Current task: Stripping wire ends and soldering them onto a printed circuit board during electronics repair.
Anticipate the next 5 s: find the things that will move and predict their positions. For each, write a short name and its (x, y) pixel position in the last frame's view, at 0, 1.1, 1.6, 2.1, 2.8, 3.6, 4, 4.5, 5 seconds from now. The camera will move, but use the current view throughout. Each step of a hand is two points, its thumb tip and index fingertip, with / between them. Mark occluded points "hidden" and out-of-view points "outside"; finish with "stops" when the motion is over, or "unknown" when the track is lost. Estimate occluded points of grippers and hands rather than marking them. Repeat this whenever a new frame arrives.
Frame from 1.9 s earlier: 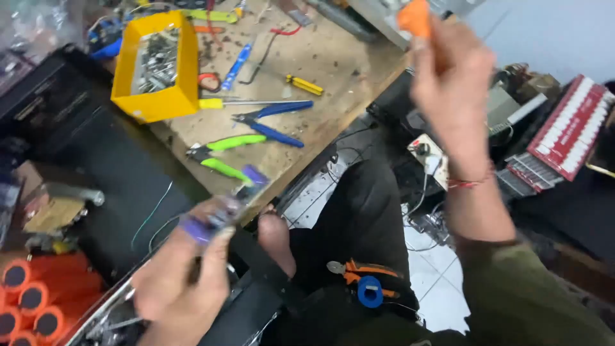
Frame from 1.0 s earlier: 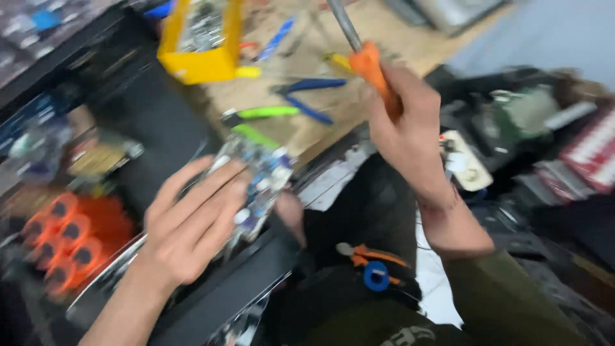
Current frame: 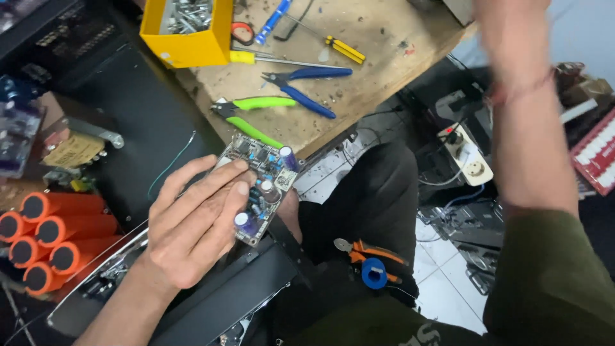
small circuit board with purple capacitors: (259, 186) (227, 182) (230, 186) (254, 192) (244, 162) (259, 131) (256, 132) (262, 128) (252, 126)
blue-handled flush cutters: (302, 85) (292, 174) (291, 183) (325, 153) (323, 146) (348, 117) (344, 124) (340, 127) (339, 138)
left hand: (246, 202)/(246, 189) (208, 203)/(211, 182) (216, 204)/(216, 186) (248, 201)/(243, 198) (210, 176)/(227, 164) (250, 160)/(255, 139) (262, 172)/(262, 117) (260, 159)/(256, 126) (260, 163)/(258, 139)
right hand: outside/(485, 6) (302, 195)/(324, 161) (299, 192)/(329, 166) (318, 179)/(343, 152) (316, 168)/(341, 153) (330, 135)/(351, 124) (327, 143)/(339, 142) (330, 141)/(351, 157) (331, 153)/(353, 169)

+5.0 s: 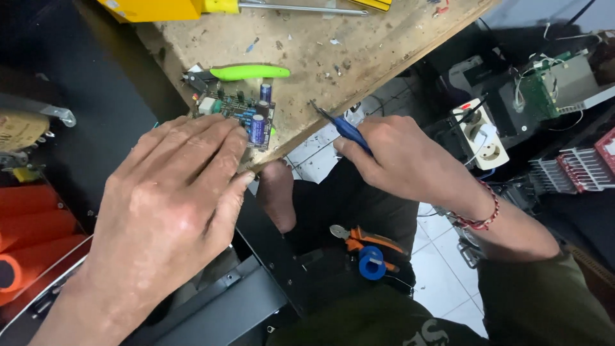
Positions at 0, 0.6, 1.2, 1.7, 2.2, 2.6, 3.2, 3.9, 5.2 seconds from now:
small circuit board with purple capacitors: (234, 119) (232, 118) (233, 118) (233, 118) (234, 118) (234, 117) (233, 115) (245, 115) (221, 109)
blue-handled flush cutters: (348, 131) (370, 129) (376, 118) (370, 112) (364, 113) (366, 111) (370, 104) (378, 87) (360, 90)
left hand: (245, 170)/(242, 137) (240, 157)/(244, 135) (239, 158)/(246, 135) (241, 157)/(244, 136) (239, 160)/(245, 135) (238, 158)/(244, 129) (238, 157)/(244, 134) (260, 110)/(263, 75) (371, 279)/(373, 258)
right hand: (336, 146)/(362, 165) (363, 145)/(389, 157) (374, 138)/(400, 122) (391, 107)/(398, 110) (389, 99)/(403, 117) (360, 127)/(394, 115) (363, 125)/(390, 122) (367, 107)/(373, 116) (354, 106)/(388, 107)

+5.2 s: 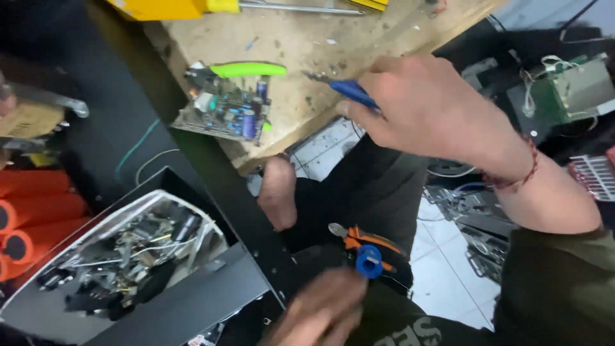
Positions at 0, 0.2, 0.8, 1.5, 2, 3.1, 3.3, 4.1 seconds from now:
blue-handled flush cutters: (350, 90) (346, 102) (377, 101) (378, 125) (373, 126) (407, 154) (409, 171) (391, 222)
left hand: (355, 276)/(357, 255) (375, 194)/(368, 173) (301, 98)/(287, 78) (308, 103)/(281, 79) (315, 110)/(282, 86) (332, 217)/(334, 198) (317, 215)/(314, 200) (351, 249)/(356, 227)
right hand: (343, 106)/(378, 107) (338, 119)/(390, 128) (365, 119)/(396, 130) (364, 142)/(368, 128) (359, 147)/(379, 130) (396, 154)/(406, 176) (398, 179)/(413, 193) (383, 224)/(390, 232)

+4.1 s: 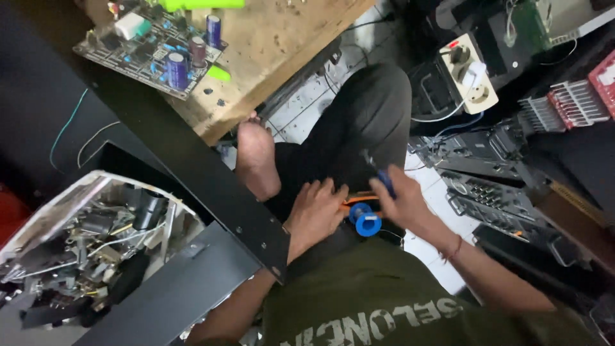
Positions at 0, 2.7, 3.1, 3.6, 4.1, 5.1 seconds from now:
blue-handled flush cutters: (382, 179) (369, 211) (359, 206) (358, 201) (355, 204) (351, 200)
orange-handled cutting pliers: (354, 202) (295, 220) (290, 213) (298, 217) (294, 212) (291, 209)
left hand: (344, 212)/(346, 189) (285, 225)/(275, 246) (287, 225)/(281, 243) (273, 221)/(271, 232) (294, 215)/(294, 225) (298, 223)/(292, 236)
right hand: (374, 182)/(382, 190) (367, 221)/(394, 218) (361, 215)/(388, 211) (358, 209)/(387, 206) (357, 212)/(385, 209) (366, 209)/(375, 205)

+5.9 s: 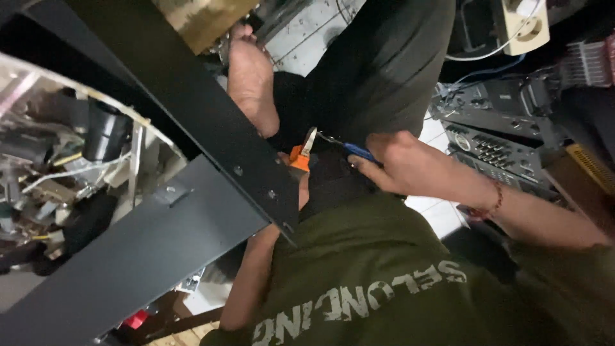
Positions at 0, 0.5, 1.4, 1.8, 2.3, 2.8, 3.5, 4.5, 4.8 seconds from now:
blue-handled flush cutters: (357, 151) (393, 156) (403, 157) (370, 166) (370, 164) (368, 161) (368, 162) (367, 165) (368, 169)
orange-handled cutting pliers: (299, 160) (291, 133) (316, 138) (291, 137) (296, 145) (299, 144) (300, 143) (296, 134) (299, 138)
left hand: (306, 154)/(299, 151) (320, 141)/(325, 130) (342, 151)/(334, 168) (326, 127)/(321, 152) (325, 130)/(326, 141) (327, 134)/(327, 142) (326, 137)/(325, 143) (331, 137)/(329, 141) (335, 142)/(330, 148)
right hand: (353, 165)/(378, 168) (386, 161)/(422, 175) (401, 175)/(421, 167) (360, 175)/(373, 195) (355, 166)/(370, 188) (353, 162)/(368, 184) (358, 165)/(370, 186) (360, 169)/(371, 186) (358, 172)/(369, 186)

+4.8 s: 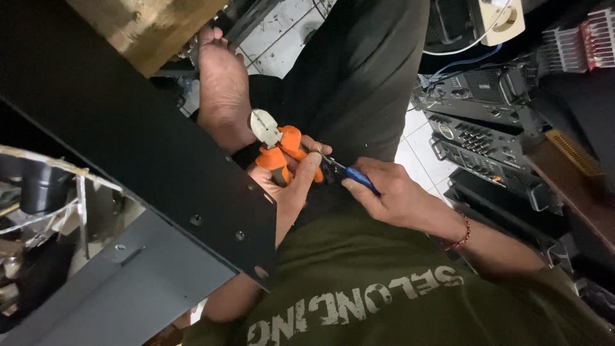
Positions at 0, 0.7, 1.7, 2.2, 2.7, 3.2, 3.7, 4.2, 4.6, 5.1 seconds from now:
blue-handled flush cutters: (356, 176) (358, 171) (393, 118) outside hidden hidden hidden hidden hidden hidden
orange-handled cutting pliers: (281, 151) (276, 139) (284, 149) (282, 156) (285, 131) (286, 121) (293, 130) (296, 125) (296, 121) (327, 136)
left hand: (318, 152)/(314, 159) (310, 145)/(305, 142) (320, 144)/(313, 146) (315, 159)/(315, 155) (320, 131)/(310, 129) (314, 121)/(296, 146) (336, 131)/(316, 146) (342, 118)/(317, 139) (346, 114)/(324, 129) (345, 145)/(353, 141)
right hand: (345, 180)/(358, 193) (349, 178)/(356, 183) (362, 121)/(365, 122) outside outside (350, 53)/(354, 49) (355, 123)/(352, 111) (338, 130)/(344, 107) (338, 127)/(346, 103) outside

